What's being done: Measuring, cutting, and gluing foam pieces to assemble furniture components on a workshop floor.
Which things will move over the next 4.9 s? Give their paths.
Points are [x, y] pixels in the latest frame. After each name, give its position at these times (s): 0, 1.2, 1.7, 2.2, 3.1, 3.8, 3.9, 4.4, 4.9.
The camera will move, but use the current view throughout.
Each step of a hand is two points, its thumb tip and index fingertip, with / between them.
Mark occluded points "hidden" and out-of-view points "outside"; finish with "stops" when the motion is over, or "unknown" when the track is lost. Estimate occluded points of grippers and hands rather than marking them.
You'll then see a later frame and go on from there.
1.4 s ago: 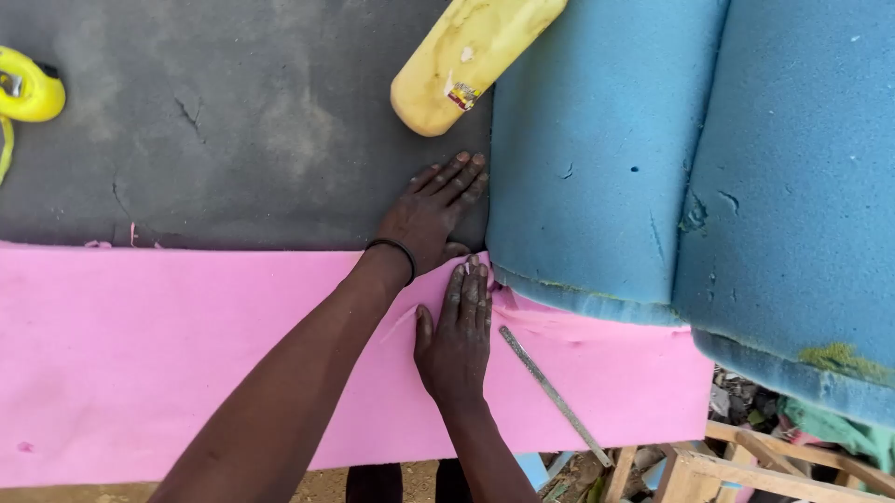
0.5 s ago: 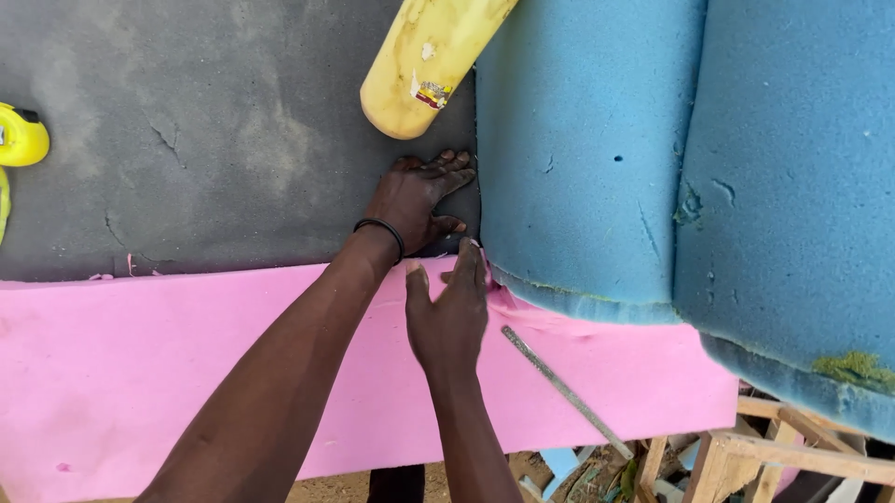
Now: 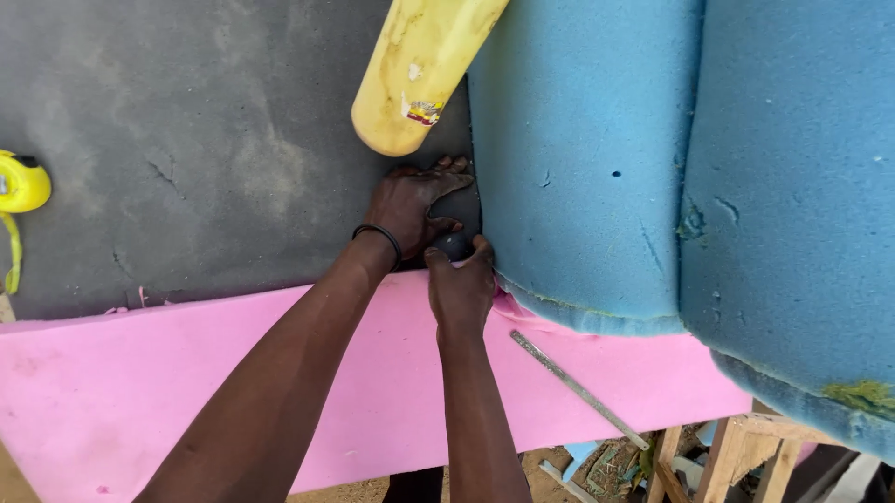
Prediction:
left hand: [470, 223]/[469, 177] [474, 237]/[475, 204] [475, 248]/[490, 225] [494, 244]/[477, 230] [474, 256]/[474, 239] [439, 266]/[427, 266] [433, 273]/[424, 267] [414, 336]/[401, 293] [368, 315]/[359, 285]
right hand: [434, 251]/[474, 236] [458, 259]/[474, 230] [422, 310]/[469, 272] [420, 310]/[466, 274] [422, 316]/[474, 270] [435, 306]/[451, 269] [435, 306]/[449, 268] [419, 308]/[430, 268] [365, 274]/[355, 202]

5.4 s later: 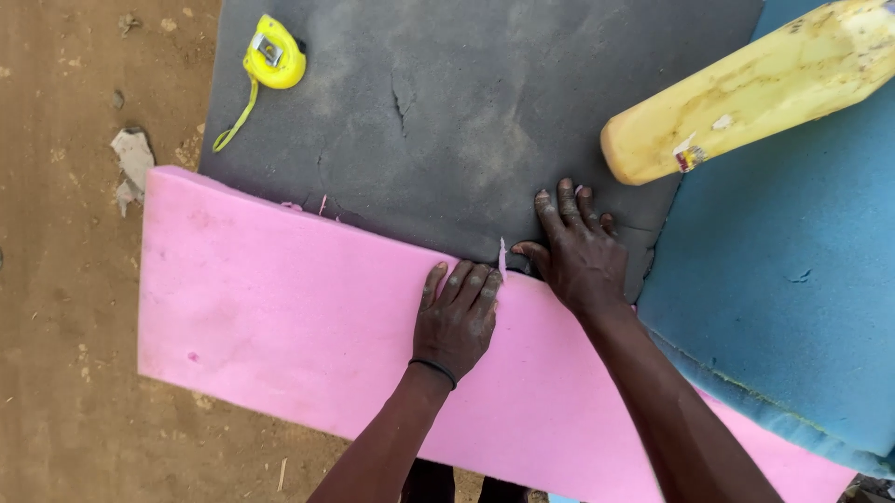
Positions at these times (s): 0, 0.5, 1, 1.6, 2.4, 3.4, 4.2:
left hand: [496, 298]/[497, 275] [465, 284]/[463, 251] [408, 245]/[414, 178] [407, 238]/[401, 180] [336, 211]/[317, 143] [274, 208]/[238, 119] [220, 180]/[196, 161]
right hand: [515, 247]/[539, 194] [494, 271]/[518, 200] [431, 255]/[450, 174] [437, 240]/[454, 181] [345, 225]/[360, 144] [279, 212]/[310, 113] [263, 182]/[318, 117]

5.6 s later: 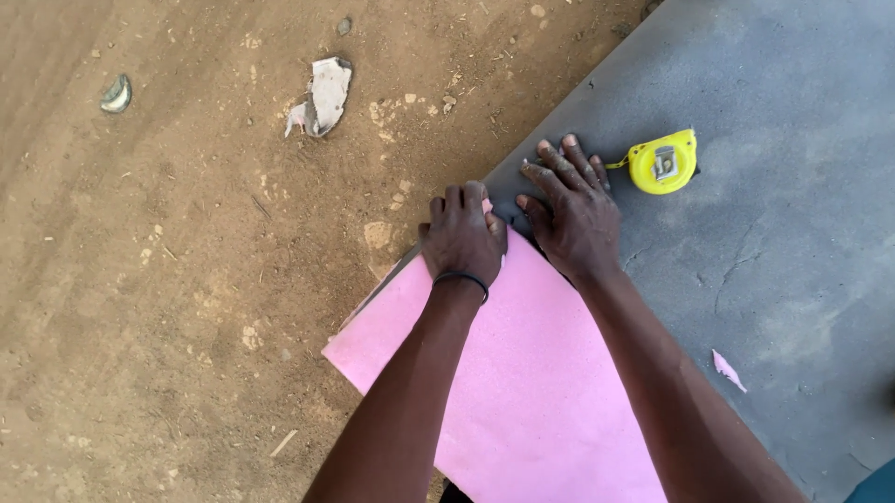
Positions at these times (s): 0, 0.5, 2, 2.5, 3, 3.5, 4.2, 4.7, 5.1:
left hand: [491, 218]/[481, 202] [498, 200]/[479, 197] [457, 245]/[433, 245] [408, 292]/[385, 289] [374, 335]/[329, 330] [369, 352]/[359, 362] [357, 332]/[348, 320] [390, 315]/[382, 317] [442, 262]/[427, 274]
right hand: [517, 196]/[524, 167] [524, 258]/[555, 218] [472, 304]/[531, 256] [481, 301]/[538, 255] [480, 304]/[540, 256] [483, 308]/[536, 261] [488, 307]/[541, 262] [482, 307]/[539, 261] [490, 304]/[546, 259]

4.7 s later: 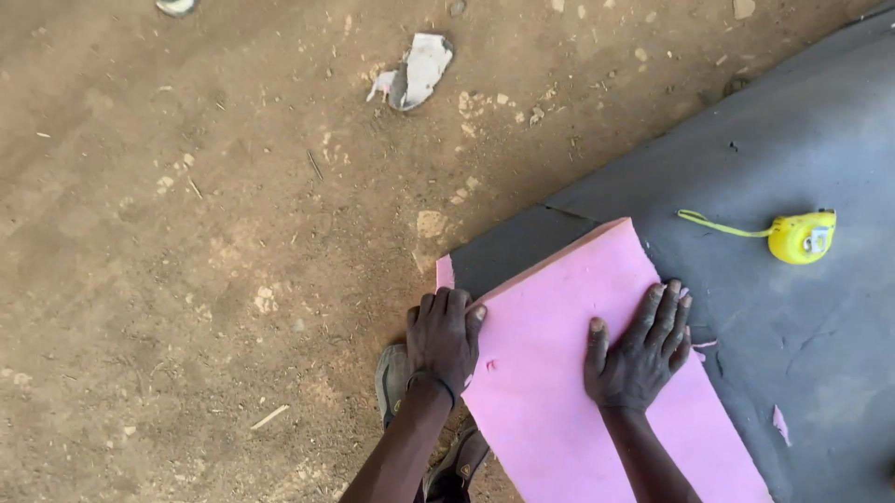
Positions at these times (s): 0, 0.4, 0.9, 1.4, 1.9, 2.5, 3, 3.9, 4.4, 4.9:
thin metal hacksaw blade: hidden hidden hidden outside outside outside [780, 296] [697, 270] [640, 277] [626, 287]
left hand: [486, 308]/[469, 308] [545, 268]/[517, 275] [533, 269]/[511, 270] [495, 239]/[470, 243] [501, 268]/[466, 245] [719, 485]/[668, 464] [628, 320]/[614, 314] [602, 240]/[606, 232] [598, 234]/[605, 233] [597, 230]/[606, 234]
right hand: [591, 320]/[657, 288] [600, 319]/[665, 288] [592, 320]/[657, 289] [660, 406]/[734, 411] outside [676, 496]/[684, 474] [638, 359]/[658, 354] [576, 337]/[560, 349] [537, 353]/[527, 361] [529, 359]/[519, 371]

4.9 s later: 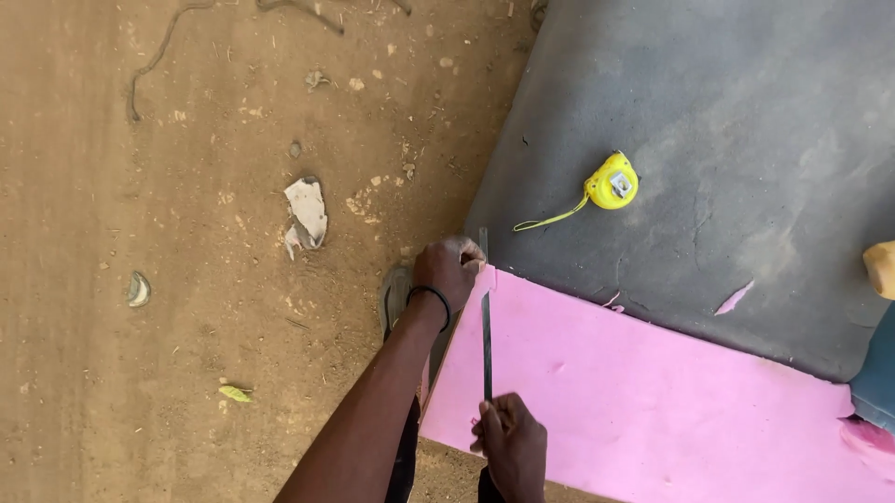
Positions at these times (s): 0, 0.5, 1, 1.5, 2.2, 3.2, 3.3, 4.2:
thin metal hacksaw blade: [487, 335] [484, 363] [478, 364] [470, 389] [450, 375] [448, 397] [447, 401] [439, 426]
long pink foam strip: [484, 281] [477, 283] [483, 289] [472, 291] [448, 297] [450, 292] [439, 279] hidden
left hand: [474, 265]/[482, 264] [466, 263]/[470, 260] [463, 310]/[466, 307] [458, 301]/[458, 304] [438, 303]/[438, 306] [435, 298]/[436, 301] [421, 286]/[419, 288] [437, 378]/[433, 373]
right hand: [483, 404]/[484, 416] [489, 423]/[492, 442] [493, 431]/[497, 446] [486, 454]/[490, 473] [470, 423]/[474, 436] [476, 423]/[481, 431] [483, 443]/[488, 452] [478, 446]/[492, 449]

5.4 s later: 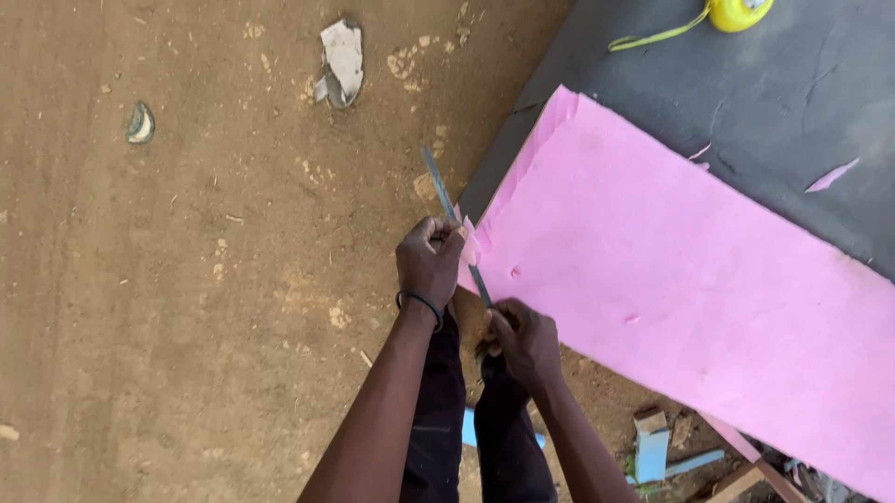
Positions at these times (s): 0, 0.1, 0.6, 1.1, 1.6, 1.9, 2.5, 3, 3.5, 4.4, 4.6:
thin metal hacksaw blade: [463, 240] [465, 261] [456, 263] [488, 307] [432, 272] [446, 269] [472, 257] [458, 284] [482, 303] [507, 297] [407, 205]
short pink foam offcut: [468, 240] [461, 237] [451, 248] [393, 305] [471, 327] stops
left hand: [460, 232]/[460, 232] [452, 235]/[453, 232] [431, 235]/[432, 235] [413, 296]/[417, 304] [496, 267]/[496, 256] [496, 254]/[493, 243] [481, 246]/[490, 249] [476, 250]/[485, 249] [464, 267]/[476, 271] [538, 299]/[543, 300] [519, 305]/[516, 303]
right hand: [489, 314]/[487, 317] [493, 334]/[493, 348] [493, 335]/[497, 337] [569, 368]/[553, 345] [452, 254]/[457, 253] [443, 251]/[454, 245] [467, 242]/[473, 237] [463, 257]/[470, 259] [511, 284]/[504, 280] [521, 283]/[517, 288] [480, 220]/[457, 187]

